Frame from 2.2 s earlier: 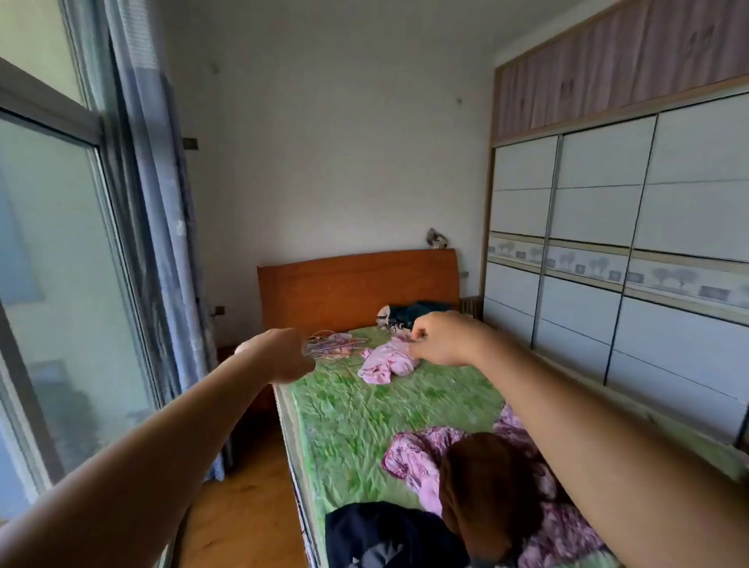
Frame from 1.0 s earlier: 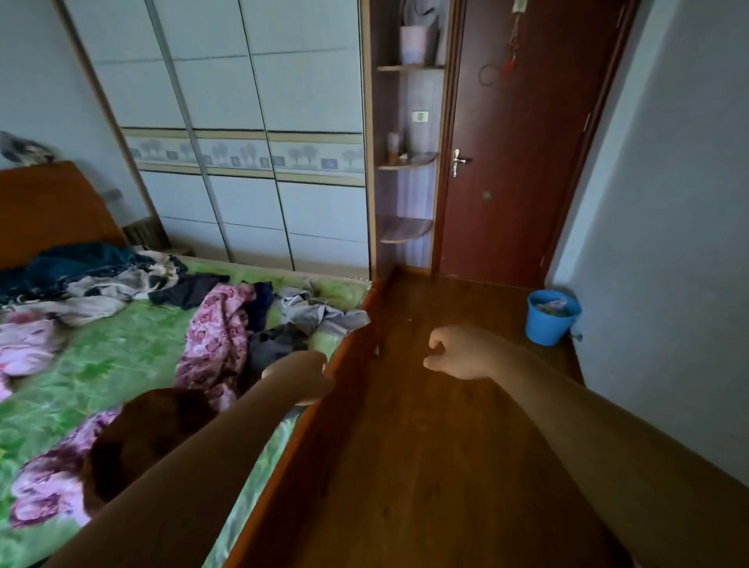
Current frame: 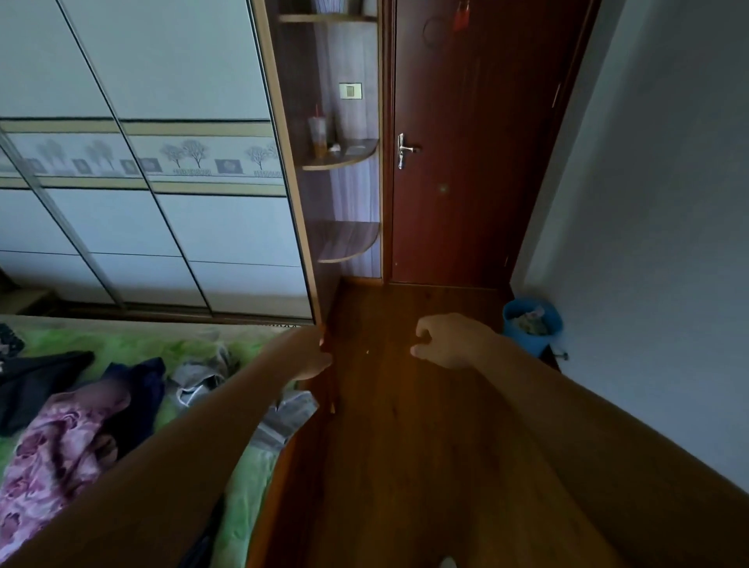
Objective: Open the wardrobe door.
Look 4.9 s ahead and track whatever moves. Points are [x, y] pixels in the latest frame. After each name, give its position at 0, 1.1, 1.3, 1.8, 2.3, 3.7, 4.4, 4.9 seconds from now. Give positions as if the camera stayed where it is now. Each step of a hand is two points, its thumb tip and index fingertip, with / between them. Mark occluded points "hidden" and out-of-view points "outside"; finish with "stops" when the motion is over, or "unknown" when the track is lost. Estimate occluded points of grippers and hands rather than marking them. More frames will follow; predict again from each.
left hand: [328, 356]/[322, 342] [311, 218]/[302, 220] [294, 212]/[286, 219] [250, 213]/[241, 221] [213, 212]/[201, 221] [141, 196]/[137, 200] [185, 184]/[188, 183] [171, 122]/[174, 120]
right hand: [412, 349]/[418, 332] [349, 196]/[350, 197] [326, 187]/[326, 188] [273, 185]/[268, 187] [235, 190]/[229, 192] [164, 185]/[171, 186] [203, 180]/[214, 180] [191, 118]/[204, 116]

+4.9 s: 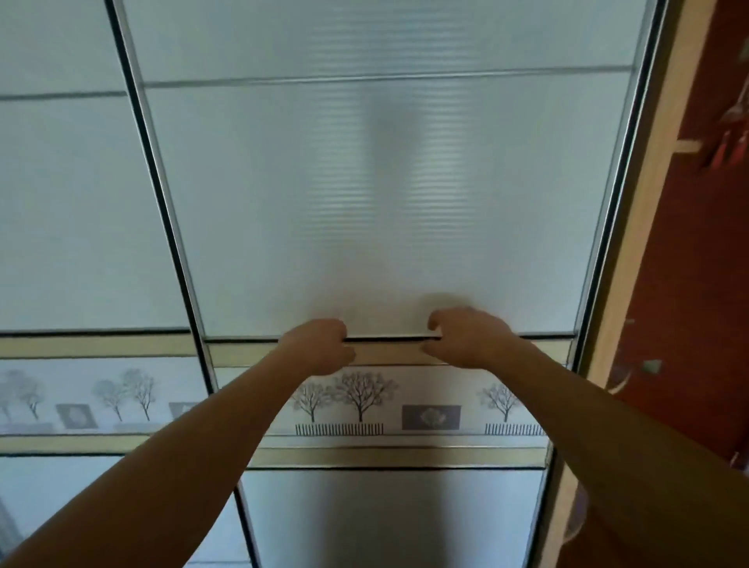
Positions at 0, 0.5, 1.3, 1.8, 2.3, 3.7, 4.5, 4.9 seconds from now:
white sliding wardrobe door with tree pattern: [380, 281] [380, 281] [343, 210] [299, 208] [248, 193] [99, 198] [91, 208] [96, 217]
left hand: [352, 347]/[343, 332] [376, 220]/[369, 200] [457, 128]/[452, 63] [389, 127]/[377, 68] [422, 106]/[400, 43] [195, 94]/[148, 37] [176, 97]/[126, 44] [181, 106]/[134, 52]
right hand: [420, 342]/[430, 327] [445, 237]/[455, 216] [425, 252]/[432, 209] [508, 193]/[529, 183] [406, 214]/[426, 186] [205, 239]/[223, 209] [189, 240]/[207, 211] [189, 247]/[207, 204]

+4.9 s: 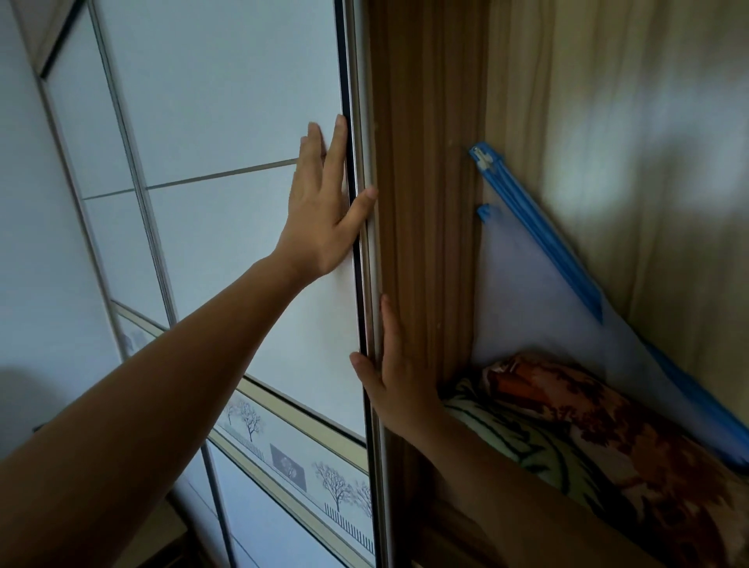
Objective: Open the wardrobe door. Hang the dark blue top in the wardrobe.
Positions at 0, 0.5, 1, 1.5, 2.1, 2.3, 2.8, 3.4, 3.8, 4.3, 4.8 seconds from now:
white sliding wardrobe door with tree pattern: [269, 310] [279, 345] [279, 345] [279, 345] [279, 345] hidden hidden hidden hidden hidden hidden
left hand: [371, 182]/[335, 126] [295, 383]/[280, 360] outside outside unknown
right hand: [354, 348]/[385, 294] [413, 407]/[424, 406] [301, 559]/[317, 532] outside outside outside unknown

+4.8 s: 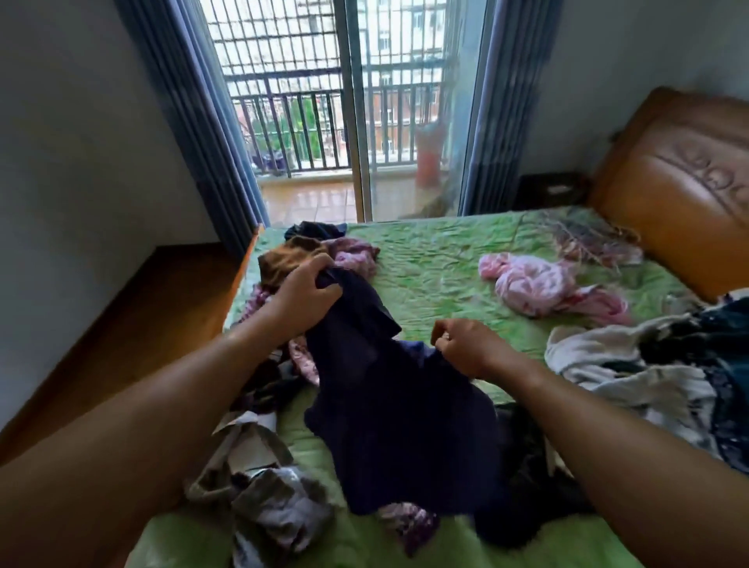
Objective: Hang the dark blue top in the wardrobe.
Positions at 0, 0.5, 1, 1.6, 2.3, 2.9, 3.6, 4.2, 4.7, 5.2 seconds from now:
dark blue short-sleeved top: [396, 416] [379, 394] [396, 364] [380, 345] [406, 374] [412, 363] [393, 323] [515, 326] [742, 373] outside
left hand: [335, 287]/[339, 277] [358, 256]/[358, 237] [351, 213]/[336, 212] [271, 223]/[289, 229] [354, 241]/[367, 222] [385, 222]/[381, 212] [298, 195]/[286, 193] [409, 136]/[417, 147] [671, 171]/[665, 171] outside
right hand: [445, 343]/[433, 344] [417, 250]/[404, 252] [419, 256]/[436, 243] [449, 223]/[455, 231] [436, 223]/[438, 205] [459, 232]/[443, 208] [520, 169]/[497, 160] [723, 178]/[713, 173] outside unknown

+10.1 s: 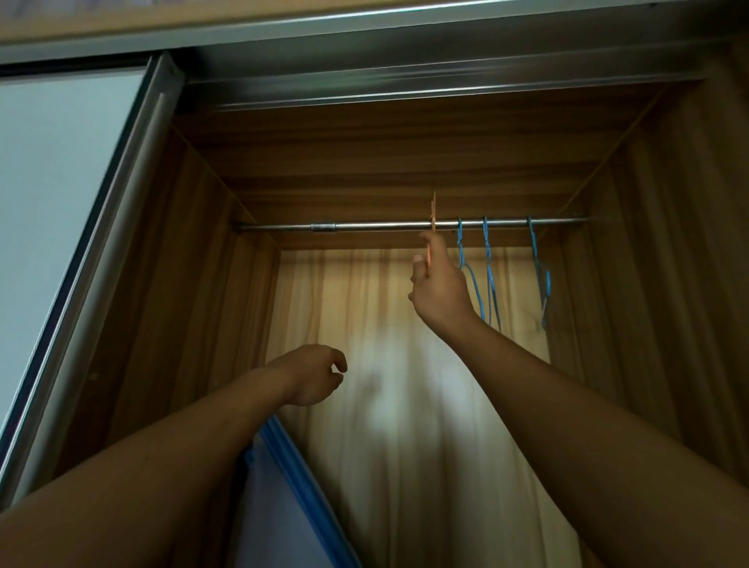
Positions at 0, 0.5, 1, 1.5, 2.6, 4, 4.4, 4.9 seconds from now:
orange wire hanger: [431, 248] [412, 350] [358, 542] outside outside outside outside [371, 494]
left hand: [341, 370]/[346, 363] [339, 375]/[331, 362] [331, 470]/[336, 497] outside outside outside outside [296, 458]/[295, 453]
right hand: [416, 255]/[416, 239] [426, 267]/[409, 288] [467, 427]/[427, 448] outside outside outside [426, 546]/[414, 542] [409, 484]/[413, 498]

